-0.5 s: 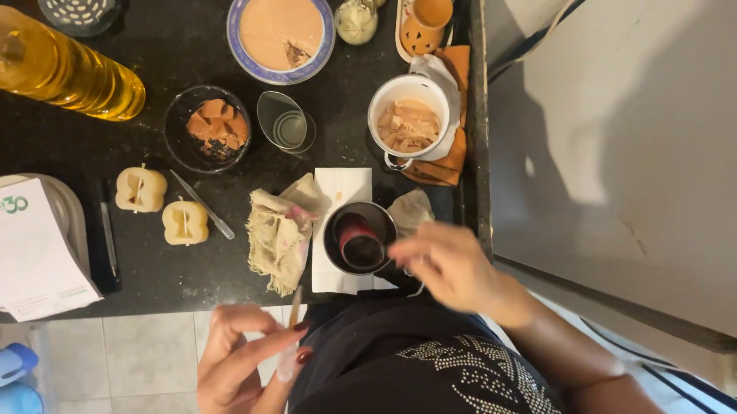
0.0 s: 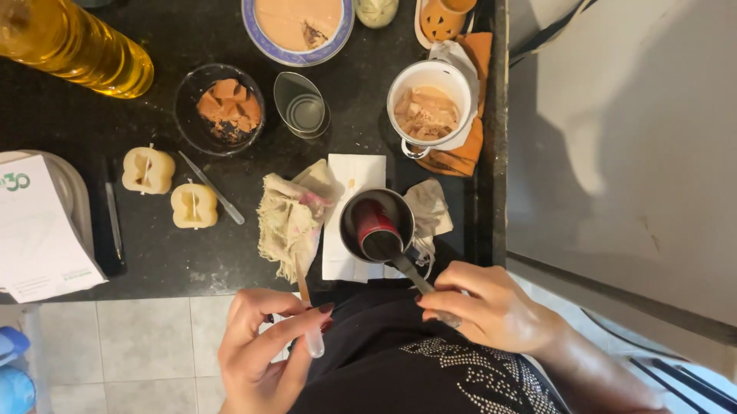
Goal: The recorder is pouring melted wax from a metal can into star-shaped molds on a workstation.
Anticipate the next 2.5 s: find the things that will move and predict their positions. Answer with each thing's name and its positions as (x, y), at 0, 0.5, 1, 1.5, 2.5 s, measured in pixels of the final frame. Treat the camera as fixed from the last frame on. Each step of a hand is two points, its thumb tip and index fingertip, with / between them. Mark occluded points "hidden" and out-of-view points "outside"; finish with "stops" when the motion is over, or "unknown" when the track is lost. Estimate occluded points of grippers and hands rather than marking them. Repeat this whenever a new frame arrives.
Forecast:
wax-stained plastic pipette: (310, 319) (310, 317) (302, 309) (300, 307) hidden
metal stirring utensil: (415, 276) (414, 274) (445, 258) (427, 277) (448, 267)
left hand: (319, 326)/(321, 309) (320, 329)/(326, 315) (316, 327)/(323, 311) (311, 325)/(322, 311) (280, 238)/(268, 227)
right hand: (435, 315)/(426, 300) (419, 305)/(420, 289) (462, 292)/(459, 277) (444, 311)/(441, 296) (469, 276)/(466, 267)

